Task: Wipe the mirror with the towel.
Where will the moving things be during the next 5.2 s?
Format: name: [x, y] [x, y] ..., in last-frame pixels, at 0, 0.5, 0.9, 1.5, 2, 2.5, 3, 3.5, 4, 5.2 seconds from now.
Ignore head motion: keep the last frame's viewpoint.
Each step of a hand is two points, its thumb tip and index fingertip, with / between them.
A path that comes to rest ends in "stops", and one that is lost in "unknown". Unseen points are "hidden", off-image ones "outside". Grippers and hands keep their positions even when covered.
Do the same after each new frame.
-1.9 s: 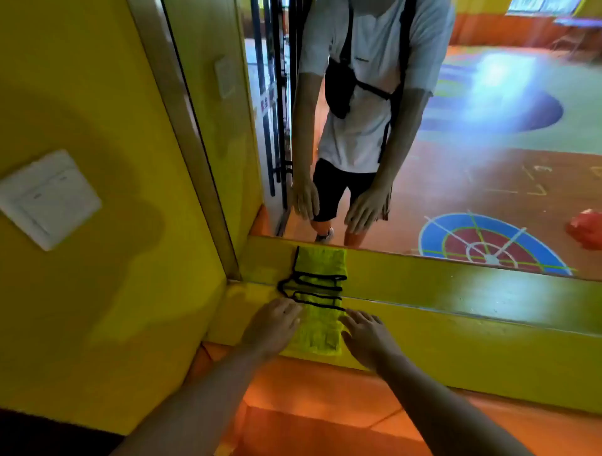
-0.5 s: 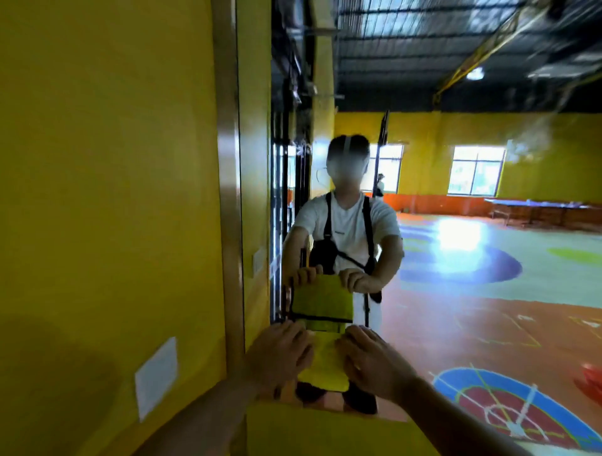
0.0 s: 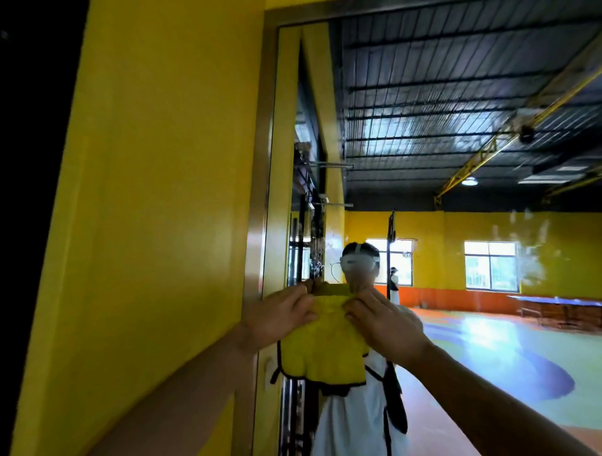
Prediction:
yellow towel with black trim: [324, 340] [307, 214] [302, 193] [300, 191] [298, 248] [295, 337] outside outside outside [324, 383]
left hand: [316, 307]/[306, 300] [284, 198]/[301, 183] [294, 187]/[294, 166] [293, 181]/[290, 161] [290, 241]/[287, 219] [286, 331]/[283, 307] outside/[277, 439] outside outside [317, 369]/[310, 340]
right hand: [349, 310]/[348, 304] [332, 190]/[330, 186] [311, 185]/[322, 176] [300, 184]/[306, 159] [299, 247]/[307, 221] [293, 342]/[300, 313] outside/[293, 455] outside outside [331, 377]/[334, 348]

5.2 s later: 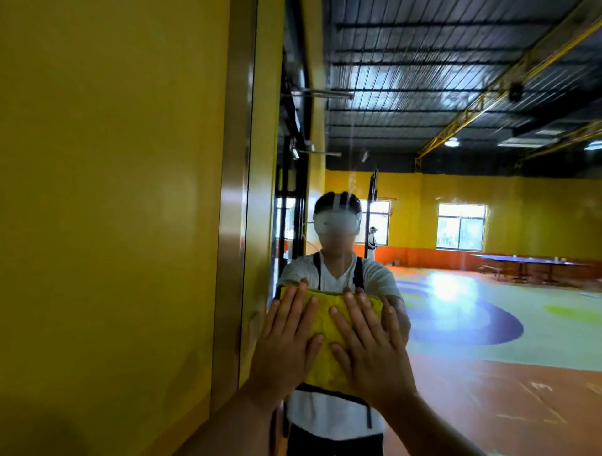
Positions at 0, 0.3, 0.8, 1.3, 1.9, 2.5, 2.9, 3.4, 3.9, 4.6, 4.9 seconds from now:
yellow towel with black trim: [329, 342] [334, 254] [341, 130] [342, 105] [397, 116] [390, 231] [382, 351] outside outside outside outside
left hand: [319, 325]/[310, 290] [328, 239]/[318, 202] [335, 108]/[327, 71] [333, 91]/[326, 56] [388, 109]/[384, 72] [379, 228]/[372, 194] [371, 352]/[364, 316] outside outside outside outside
right hand: [337, 334]/[342, 300] [346, 248]/[352, 213] [352, 117]/[356, 84] [345, 91]/[357, 60] [406, 109]/[416, 72] [398, 228]/[404, 192] [388, 355]/[393, 319] outside outside outside outside

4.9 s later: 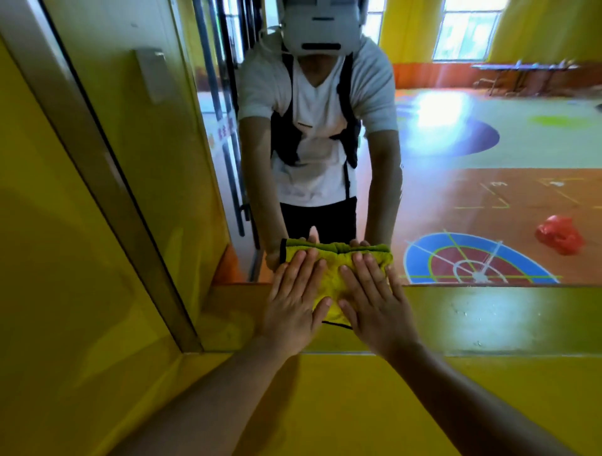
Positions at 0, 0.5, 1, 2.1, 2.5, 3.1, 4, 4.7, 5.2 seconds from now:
yellow towel with black trim: [335, 286] [356, 74] outside hidden hidden outside [381, 321] [423, 327] [498, 196]
left hand: [328, 297]/[318, 257] [345, 59]/outside unknown
right hand: [342, 296]/[349, 262] [367, 67]/outside unknown

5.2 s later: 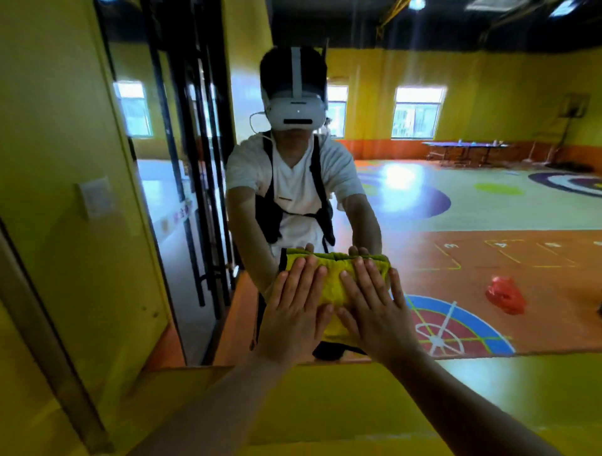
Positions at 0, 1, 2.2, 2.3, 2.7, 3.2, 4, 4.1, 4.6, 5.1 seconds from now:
yellow towel with black trim: [335, 302] outside outside outside outside [422, 176] [377, 374] [373, 387] [378, 417] [419, 393]
left hand: [328, 301]/[316, 263] outside outside outside outside [411, 178]/[404, 136] [376, 388]/[365, 356] [372, 403]/[361, 372] [372, 432]/[368, 403] [418, 400]/[405, 365]
right hand: [342, 303]/[349, 268] outside outside outside outside [429, 182]/[437, 136] [383, 392]/[380, 361] [380, 405]/[377, 377] [398, 425]/[386, 405] [428, 396]/[426, 368]

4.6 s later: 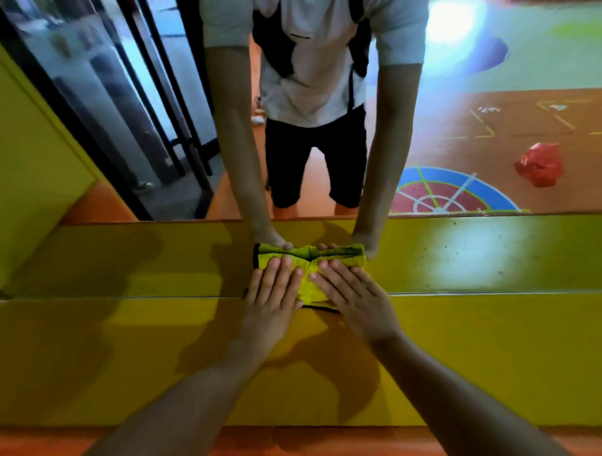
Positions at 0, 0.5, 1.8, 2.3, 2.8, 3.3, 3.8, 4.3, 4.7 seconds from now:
yellow towel with black trim: [309, 280] [358, 251] hidden hidden hidden hidden hidden hidden outside
left hand: [303, 295]/[296, 263] [355, 261]/[340, 213] unknown
right hand: [334, 289]/[317, 267] [373, 256]/[375, 217] unknown

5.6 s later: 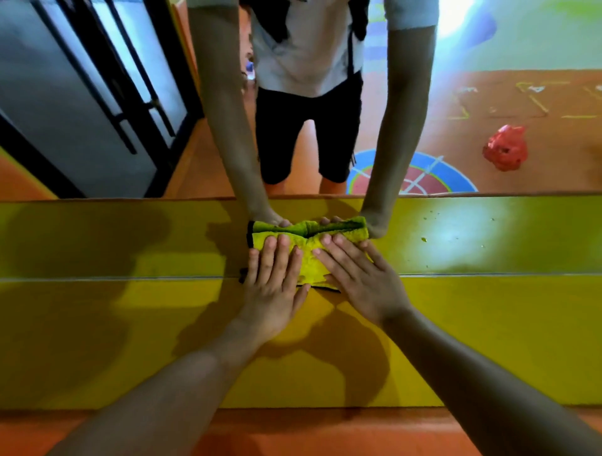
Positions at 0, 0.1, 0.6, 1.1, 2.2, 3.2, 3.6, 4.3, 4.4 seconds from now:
yellow towel with black trim: [308, 260] [324, 257] [383, 167] hidden hidden hidden hidden hidden hidden
left hand: [310, 280]/[298, 242] [326, 279]/[317, 240] [379, 181]/[366, 107] unknown
right hand: [330, 269]/[321, 243] [346, 268]/[343, 239] [397, 174]/[412, 111] unknown

